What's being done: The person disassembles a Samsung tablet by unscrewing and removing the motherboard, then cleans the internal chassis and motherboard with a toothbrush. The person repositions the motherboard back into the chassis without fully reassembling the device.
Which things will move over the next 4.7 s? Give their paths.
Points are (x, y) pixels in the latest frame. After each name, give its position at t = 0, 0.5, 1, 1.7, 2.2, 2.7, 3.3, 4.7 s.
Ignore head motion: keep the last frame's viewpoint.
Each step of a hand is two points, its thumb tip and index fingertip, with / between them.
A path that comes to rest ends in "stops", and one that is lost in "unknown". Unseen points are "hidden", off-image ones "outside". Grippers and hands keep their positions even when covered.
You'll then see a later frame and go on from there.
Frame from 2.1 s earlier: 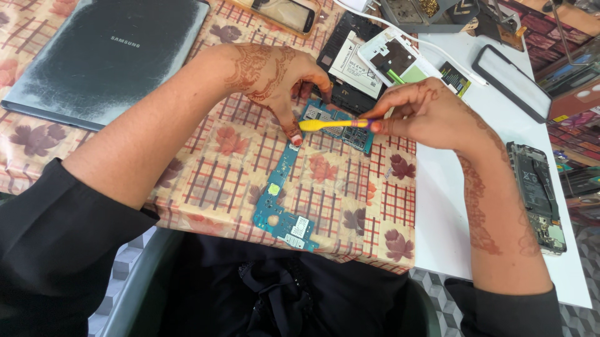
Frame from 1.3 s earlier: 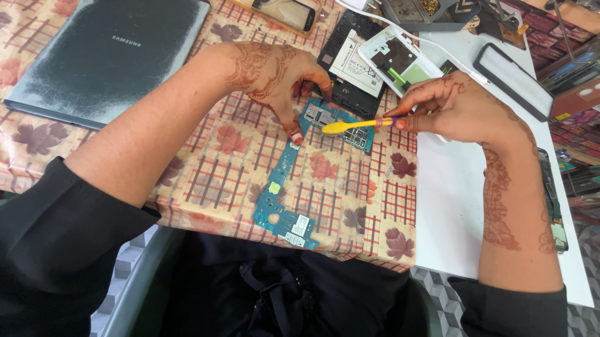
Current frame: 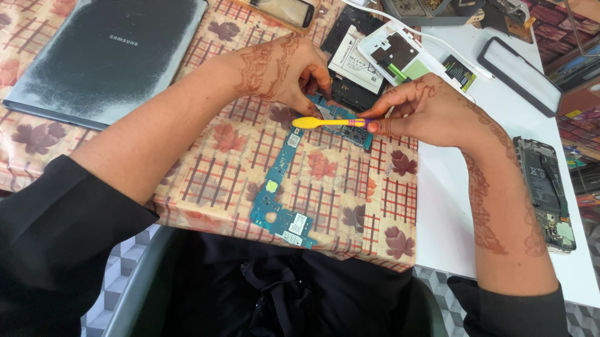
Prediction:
yellow and purple toothbrush: (349, 123) (353, 119) (356, 113) (348, 111) (346, 116) (350, 118) (339, 156) (337, 186)
left hand: (310, 116)/(326, 97) (315, 117)/(323, 94) (315, 112)/(323, 86) (314, 102)/(318, 83) (313, 103)/(319, 84) (313, 102)/(320, 84) (313, 120)/(318, 88) (313, 120)/(318, 87)
right hand: (375, 129)/(364, 120) (377, 126)/(367, 115) (371, 120)/(364, 106) (371, 117)/(360, 102) (366, 123)/(358, 111) (371, 125)/(362, 117) (360, 160)/(346, 147) (355, 186)/(338, 180)

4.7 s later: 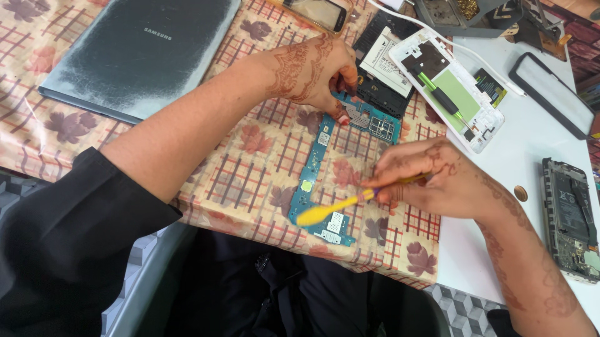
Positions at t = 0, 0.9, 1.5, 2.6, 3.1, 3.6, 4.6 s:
yellow and purple toothbrush: (364, 196) (384, 204) (388, 205) (366, 180) (356, 152) (382, 134) (392, 120)
blue tablet motherboard: (319, 152) (319, 153) (318, 153) (317, 153) (317, 150) (317, 153) (311, 176)
left hand: (342, 126)/(349, 94) (337, 128)/(353, 95) (337, 128)/(352, 96) (337, 128)/(350, 96) (336, 127)/(350, 95) (341, 117)/(352, 96) (314, 149)/(344, 90)
right hand: (381, 197)/(366, 190) (407, 195)/(386, 183) (407, 197)/(388, 188) (386, 178)/(371, 167) (382, 155)/(364, 145) (406, 142)/(395, 130) (408, 130)/(404, 118)

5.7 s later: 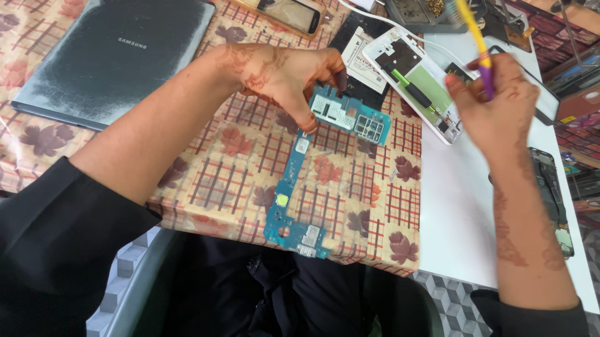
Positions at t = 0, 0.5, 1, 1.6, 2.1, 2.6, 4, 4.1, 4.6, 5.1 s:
yellow and purple toothbrush: (478, 42) (373, 97) (372, 138) (382, 146) (397, 108) (374, 116) (423, 105) (427, 108) (363, 99) (364, 100)
blue tablet motherboard: (296, 159) (229, 62) (208, 35) (255, 86) (270, 94) (264, 94) (254, 121) (248, 132) (248, 153) (248, 153)
black tablet chassis with white battery: (361, 61) (361, 61) (354, 67) (331, 117) (338, 117) (335, 124) (336, 140) stops
white tablet back cover: (418, 82) (418, 82) (417, 89) (395, 108) (430, 90) (458, 97) stops
green and black screwdriver: (417, 95) (417, 95) (414, 100) (401, 123) (435, 124) (468, 124) stops
left hand: (310, 131)/(341, 87) (247, 20)/(247, 17) outside (306, 63)/(308, 57) (327, 74)/(332, 75) (324, 79)/(328, 76) (320, 78)/(296, 91) (315, 94)/(288, 101) (308, 124)/(289, 117) (312, 125)/(292, 119)
right hand: (454, 86)/(468, 77) (375, 108)/(368, 86) (377, 138)/(352, 118) (376, 147)/(373, 120) (414, 115)/(409, 97) (369, 125)/(368, 98) (441, 119)/(430, 101) (444, 122)/(433, 103) (384, 117)/(369, 102) (393, 117)/(373, 103)

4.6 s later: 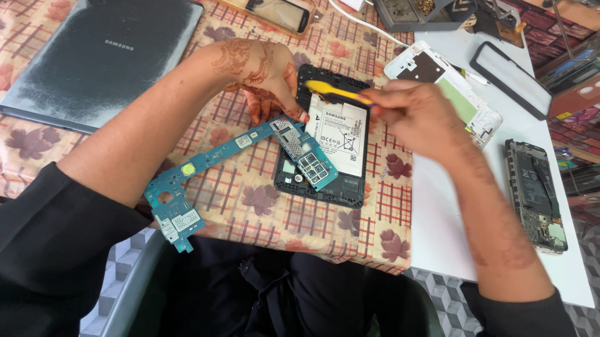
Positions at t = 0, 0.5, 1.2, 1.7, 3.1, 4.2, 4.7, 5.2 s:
yellow and purple toothbrush: (356, 96) (357, 97) (349, 81) (384, 86) (352, 81) (360, 82) (410, 92) (369, 93)
left hand: (301, 122)/(283, 115) (305, 123)/(285, 118) (305, 122)/(286, 117) (307, 120)/(291, 116) (316, 118)/(286, 120) stops
right hand: (377, 114)/(362, 99) (386, 114)/(366, 100) (375, 98)/(354, 81) (402, 104)/(390, 85) (371, 97)/(368, 80) (377, 104)/(370, 84) (428, 109)/(422, 93) (391, 112)/(383, 97)

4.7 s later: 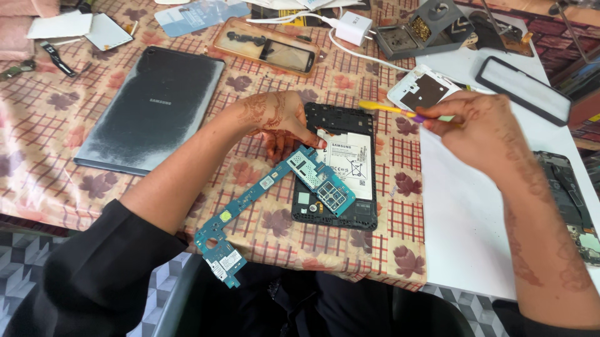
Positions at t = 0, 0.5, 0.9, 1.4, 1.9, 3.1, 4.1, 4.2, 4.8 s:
yellow and purple toothbrush: (407, 113) (368, 119) (378, 118) (409, 120) (357, 126) (363, 112) (408, 119) (408, 130) (414, 140)
left hand: (321, 149)/(298, 151) (321, 148)/(298, 151) (323, 148)/(299, 151) (319, 150)/(303, 106) (319, 149)/(308, 103) (312, 159)/(306, 98) (312, 158)/(307, 99) (311, 158)/(308, 99) (296, 166)/(288, 144)
right hand: (426, 127)/(418, 112) (391, 133)/(381, 121) (398, 132)/(390, 119) (429, 132)/(426, 122) (381, 138)/(371, 126) (386, 128)/(376, 116) (419, 133)/(423, 120) (422, 135)/(423, 123) (430, 148)/(427, 136)

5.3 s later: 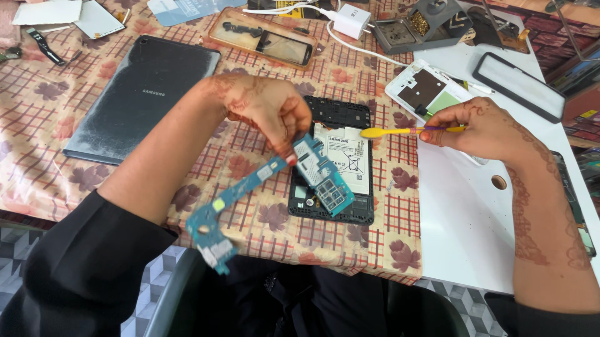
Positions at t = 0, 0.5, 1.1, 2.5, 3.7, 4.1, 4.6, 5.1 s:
yellow and purple toothbrush: (412, 130) (417, 143) (416, 163) (420, 135) (420, 182) (417, 179) (372, 162) (332, 193)
blue tablet motherboard: (252, 181) (288, 98) (316, 88) (337, 105) stops
black tablet chassis with white battery: (334, 160) (334, 160) (334, 160) (334, 163) (334, 163) (331, 165) (315, 171) (319, 168)
left hand: (288, 160)/(293, 148) (292, 68)/(301, 50) (282, 68)/(285, 62) (305, 84)/(302, 80) (307, 83)/(308, 83) (309, 84)/(305, 77) (309, 85)/(301, 79) (311, 84)/(307, 77)
right hand: (429, 142)/(427, 134) (430, 150)/(427, 144) (429, 166)/(426, 162) (437, 143)/(435, 137) (434, 188)/(433, 186) (424, 185)/(420, 179) (385, 179)/(372, 160) (334, 209)/(323, 175)

